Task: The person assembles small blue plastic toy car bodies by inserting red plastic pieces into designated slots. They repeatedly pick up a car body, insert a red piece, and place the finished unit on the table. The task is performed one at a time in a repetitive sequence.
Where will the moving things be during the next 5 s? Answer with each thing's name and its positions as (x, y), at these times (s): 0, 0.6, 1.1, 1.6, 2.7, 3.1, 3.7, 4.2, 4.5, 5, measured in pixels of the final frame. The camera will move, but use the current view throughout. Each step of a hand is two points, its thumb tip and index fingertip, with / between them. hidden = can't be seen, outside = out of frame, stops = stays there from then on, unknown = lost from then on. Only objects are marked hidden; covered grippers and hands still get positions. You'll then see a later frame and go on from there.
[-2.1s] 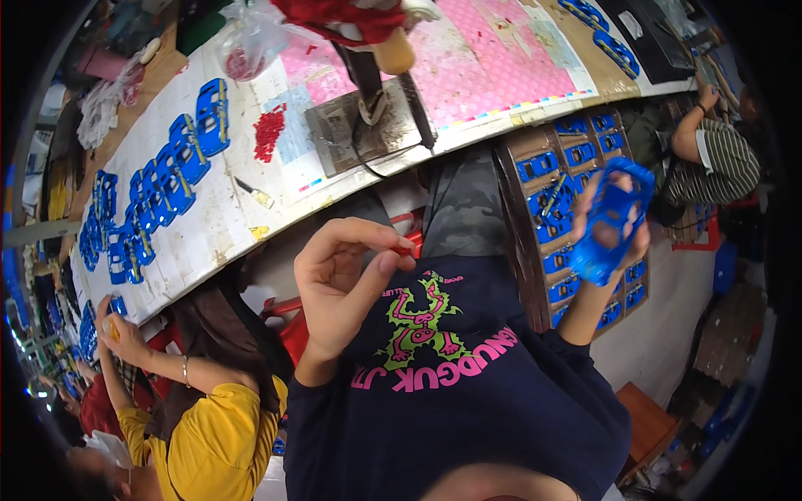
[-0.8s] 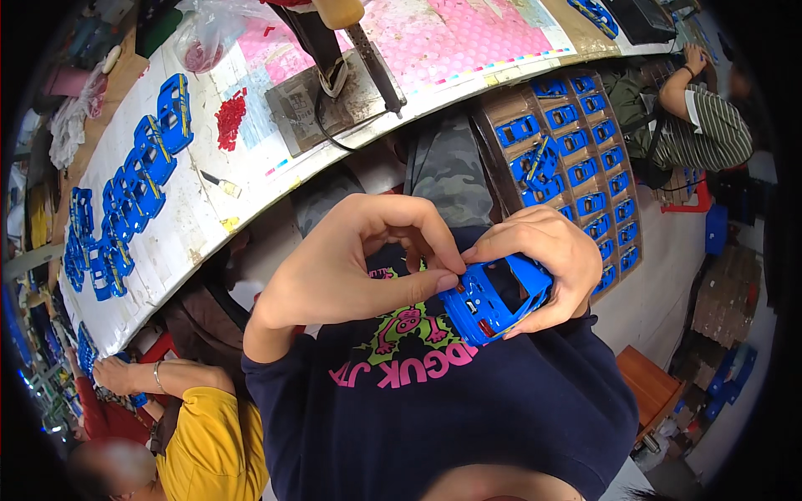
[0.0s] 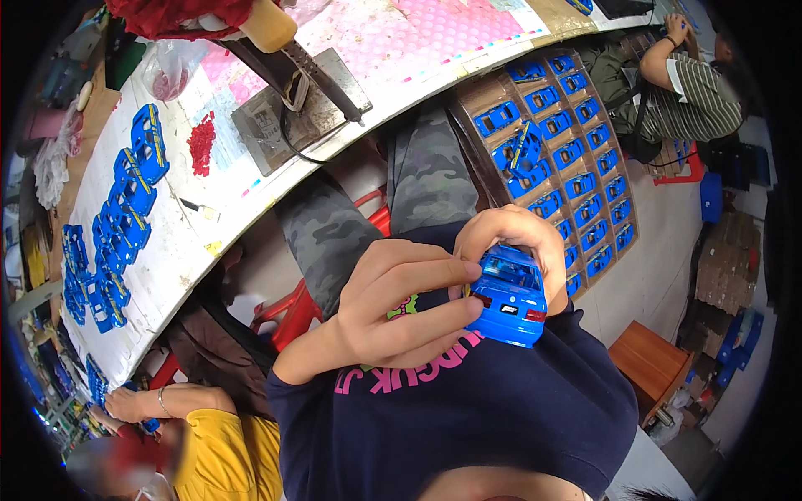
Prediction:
blue toy car body: (508, 296) (434, 228) (410, 135) (420, 125) (420, 125) (418, 126) (418, 125) (418, 124) (419, 124) (429, 140)
left hand: (466, 319)/(474, 293) (384, 225)/(374, 218) (354, 177)/(350, 154) (341, 163)/(356, 129) (340, 162)/(364, 125) (338, 161)/(362, 124) (338, 160)/(364, 125) (339, 157)/(362, 121) (340, 156)/(363, 120) (375, 185)/(387, 157)
right hand: (535, 333)/(460, 259) (477, 199)/(417, 202) (427, 157)/(434, 107) (420, 161)/(445, 86) (414, 164)/(439, 80) (416, 165)/(437, 82) (414, 164)/(437, 81) (410, 164)/(438, 79) (409, 162)/(440, 78) (434, 168)/(456, 112)

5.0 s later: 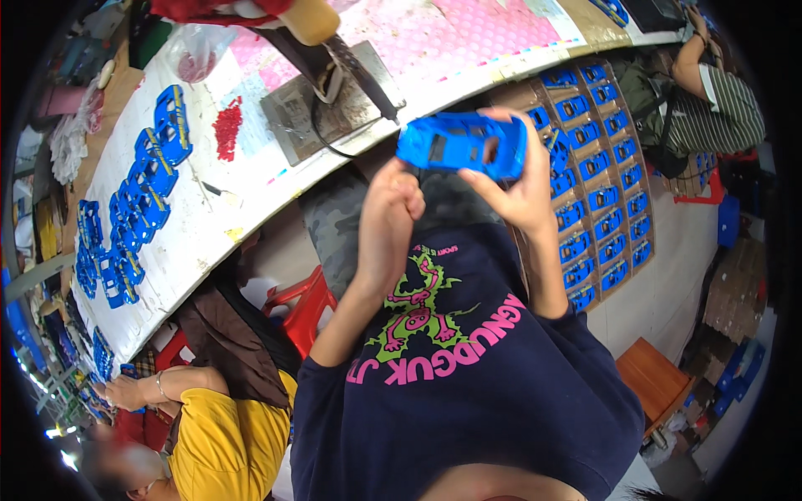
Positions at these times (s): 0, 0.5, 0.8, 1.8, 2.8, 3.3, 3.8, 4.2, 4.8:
blue toy car body: (462, 144) (342, 248) (96, 168) (113, 161) stops
blue toy car body: hidden hidden hidden outside outside (617, 117) (617, 260) (529, 328) (519, 354)
small red plastic piece: hidden hidden hidden hidden hidden hidden (188, 131) (464, 297) (481, 331)
left hand: (404, 185)/(418, 156) (322, 260)/(317, 224) (89, 166)/(85, 164) (151, 172)/(143, 163) (211, 164)/(210, 158) (233, 102)/(230, 101) (203, 119)/(197, 113) (445, 300)/(454, 300) (449, 336)/(466, 325)
right hand: (466, 174)/(492, 119) (412, 279)/(403, 230) (417, 260)/(412, 240) (536, 47)/(536, 37) outside (647, 103)/(614, 83) (653, 251)/(589, 168) (578, 338)/(500, 266) (561, 370)/(487, 295)

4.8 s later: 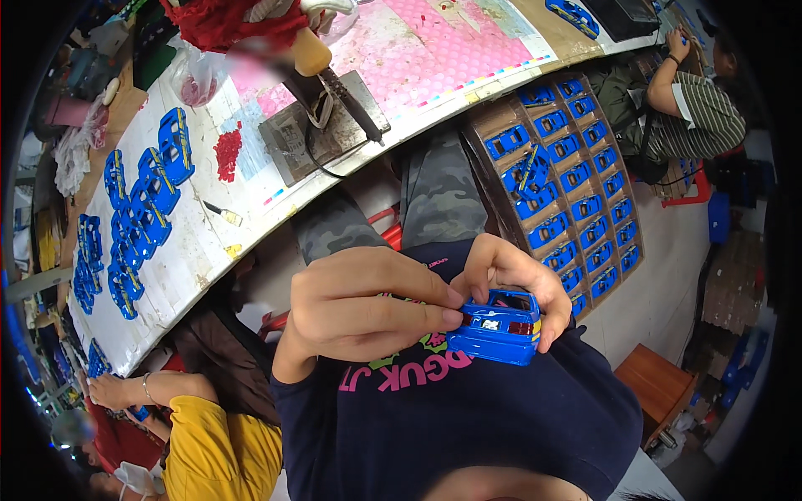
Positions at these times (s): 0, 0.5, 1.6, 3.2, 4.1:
blue toy car body: (495, 328) (510, 324) (436, 218) (431, 139) (433, 137)
left hand: (434, 325)/(447, 312) (462, 358)/(478, 324) (391, 230)/(386, 228) (359, 171)/(375, 143) (363, 166)/(378, 139)
right hand: (546, 355)/(468, 290) (560, 354)/(475, 297) (492, 207)/(440, 189) (415, 172)/(433, 107) (417, 167)/(433, 105)

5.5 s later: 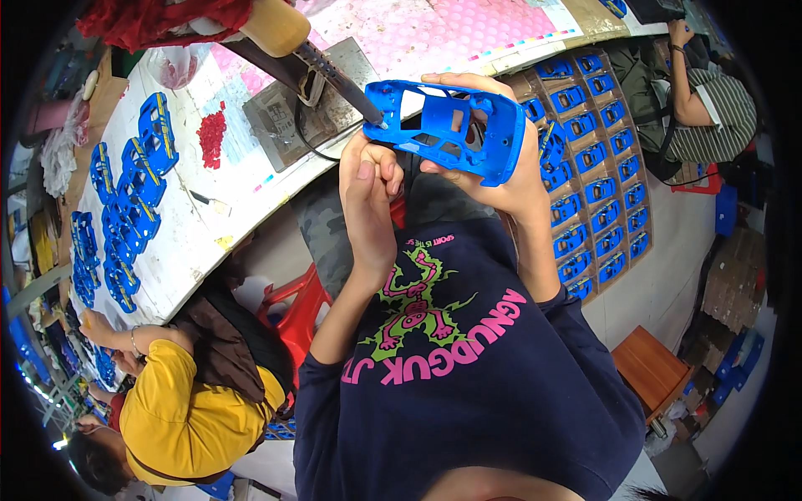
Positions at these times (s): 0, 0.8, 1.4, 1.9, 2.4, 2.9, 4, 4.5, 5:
blue toy car body: (445, 130) (390, 245) (79, 142) (108, 146) (110, 152) stops
blue toy car body: (614, 6) (614, 6) (614, 6) (614, 6) outside (622, 94) (503, 31) stops
small red plastic piece: hidden hidden hidden hidden hidden hidden (326, 304) (375, 335) (246, 285)
left hand: (361, 155)/(375, 117) (377, 267)/(364, 222) (92, 132)/(82, 137) (105, 139)/(92, 145) (187, 152)/(185, 146) (227, 107)/(220, 103) (320, 310)/(293, 314) (359, 337)/(353, 335) (245, 294)/(236, 288)
right hand: (424, 159)/(445, 85) (408, 286)/(401, 224) (426, 227)/(420, 211) (592, 14)/(597, 10) outside/(597, 1) (640, 77)/(615, 66) (563, 135)/(565, 133) (382, 332)/(378, 321) (262, 284)/(252, 271)

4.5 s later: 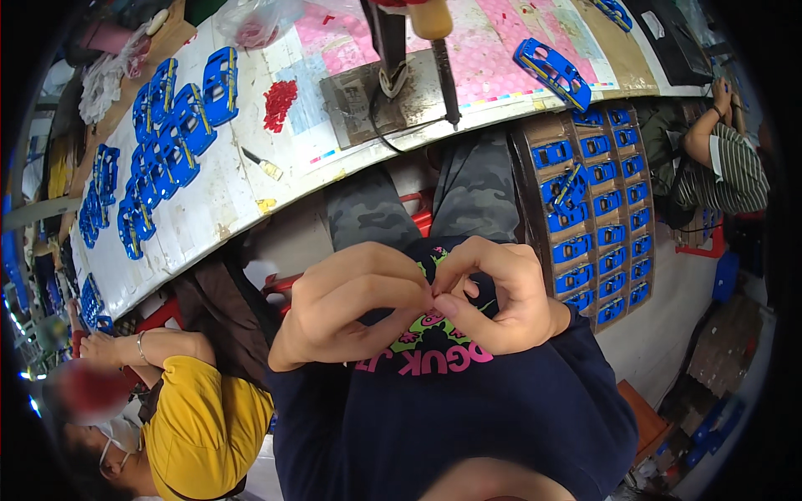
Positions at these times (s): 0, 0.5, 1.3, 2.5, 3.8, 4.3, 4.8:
small red plastic piece: (432, 301) (286, 247) (290, 172) (294, 170) hidden hidden hidden
small knife with taped handle: (263, 164) (263, 164) (309, 175) (307, 185) (256, 187) stops
left hand: (412, 304)/(418, 293) (282, 256)/(275, 248) (288, 175)/(288, 175) (288, 173)/(288, 173) (293, 226)/(285, 224) (366, 247)/(362, 246) (470, 264)/(470, 258)
right hand: (437, 301)/(437, 288) (304, 249)/(299, 233) (323, 184)/(331, 179) (328, 198)/(326, 191) (367, 499)/(363, 479) (559, 442)/(518, 416) (598, 458)/(603, 436)

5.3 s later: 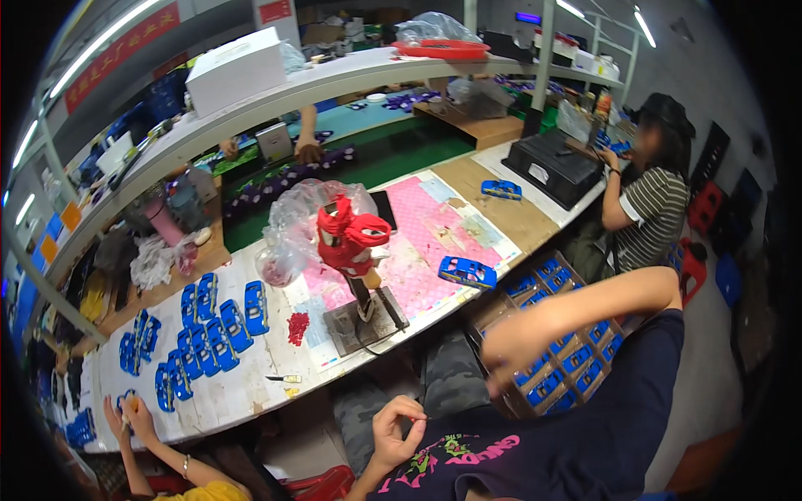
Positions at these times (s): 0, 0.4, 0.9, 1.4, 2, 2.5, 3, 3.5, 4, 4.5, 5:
blue toy car body: (467, 272) (471, 270) (485, 298) (444, 409) (442, 408) (439, 412) (440, 419) (448, 417) (427, 400) (439, 348) (434, 334)
small red plastic piece: (425, 417) (361, 425) (374, 417) (406, 404) (406, 406) (404, 412) (412, 416) hidden hidden hidden hidden
left hand: (432, 419)/(429, 414) (360, 426)/(354, 425) (374, 417)/(368, 416) (402, 406)/(400, 399) (405, 413)/(405, 403) (406, 418)/(404, 401) (416, 426)/(414, 407) (429, 438)/(423, 408) (397, 402)/(389, 393) (415, 375)/(403, 359) (399, 358)/(402, 340)
right hand: (506, 392)/(517, 365) (476, 293)/(490, 251) (488, 318)/(502, 289) (466, 424)/(452, 379) (470, 423)/(454, 378) (470, 427)/(449, 384) (475, 428)/(441, 397) (482, 421)/(436, 403) (469, 384)/(431, 389) (446, 362)/(452, 334) (433, 350)/(443, 311)

